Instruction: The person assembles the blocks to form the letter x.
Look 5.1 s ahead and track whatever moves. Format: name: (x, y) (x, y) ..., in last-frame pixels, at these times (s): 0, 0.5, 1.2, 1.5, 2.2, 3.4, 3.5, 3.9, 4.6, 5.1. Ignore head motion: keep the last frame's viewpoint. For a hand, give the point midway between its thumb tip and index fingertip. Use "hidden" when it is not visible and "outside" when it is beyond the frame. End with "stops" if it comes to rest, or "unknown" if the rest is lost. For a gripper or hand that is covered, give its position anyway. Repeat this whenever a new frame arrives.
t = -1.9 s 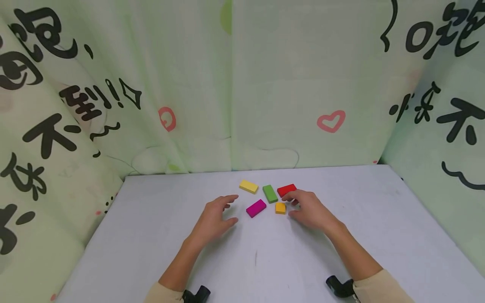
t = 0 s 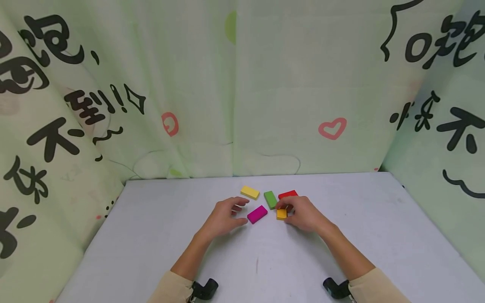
small orange-yellow square block: (282, 215) (281, 214) (281, 214) (281, 215) (281, 218) (275, 231) (275, 231) (273, 237) (271, 241) (269, 243)
left hand: (255, 210) (254, 210) (254, 209) (254, 209) (254, 209) (258, 209) (259, 209) (261, 210) (265, 211) (267, 212)
right hand: (286, 213) (285, 214) (284, 213) (285, 214) (284, 216) (278, 229) (278, 230) (277, 237) (274, 240) (273, 244)

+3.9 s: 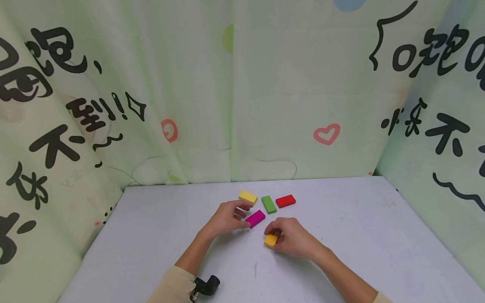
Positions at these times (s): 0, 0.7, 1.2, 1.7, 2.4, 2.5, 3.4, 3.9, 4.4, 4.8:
small orange-yellow square block: (271, 241) (268, 244) (267, 247) (265, 251) stops
left hand: (258, 214) (262, 215) (264, 216) stops
right hand: (274, 240) (272, 243) (270, 247) (268, 252) stops

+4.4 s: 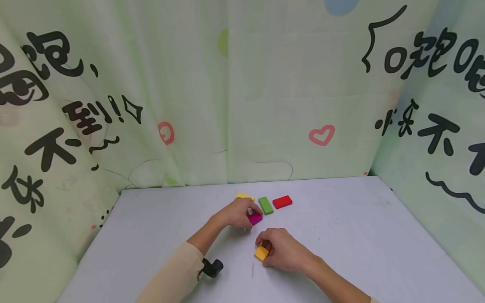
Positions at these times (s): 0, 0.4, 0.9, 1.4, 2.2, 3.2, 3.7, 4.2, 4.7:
magenta rectangular block: (254, 219) (254, 219) (252, 220) (250, 221) (249, 223) (246, 227) (245, 230) (243, 235) (244, 237)
left hand: (264, 220) (264, 219) (262, 221) (260, 223) (259, 224) (257, 228) (255, 231) (253, 235) (253, 238)
right hand: (265, 253) (266, 252) (268, 250) (269, 255) (272, 262) (274, 264) stops

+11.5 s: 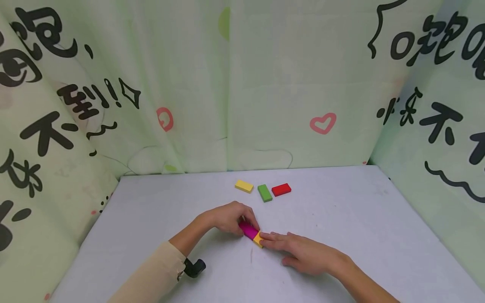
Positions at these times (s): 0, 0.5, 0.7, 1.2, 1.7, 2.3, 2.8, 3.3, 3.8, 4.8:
left hand: (258, 230) (258, 227) (257, 226) (253, 228) (257, 236) (257, 239) (256, 242) stops
right hand: (278, 249) (277, 250) (276, 250) (276, 246) (277, 238) (279, 229) unknown

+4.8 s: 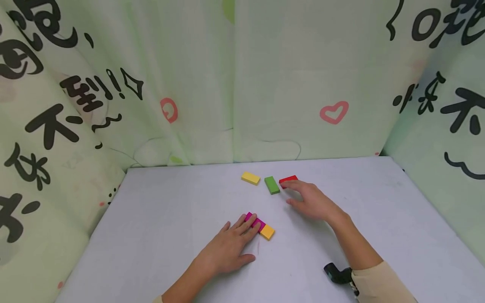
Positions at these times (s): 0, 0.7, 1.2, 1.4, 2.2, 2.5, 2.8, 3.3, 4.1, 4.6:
right hand: (290, 192) (295, 181) (297, 178) (297, 178) (296, 179) stops

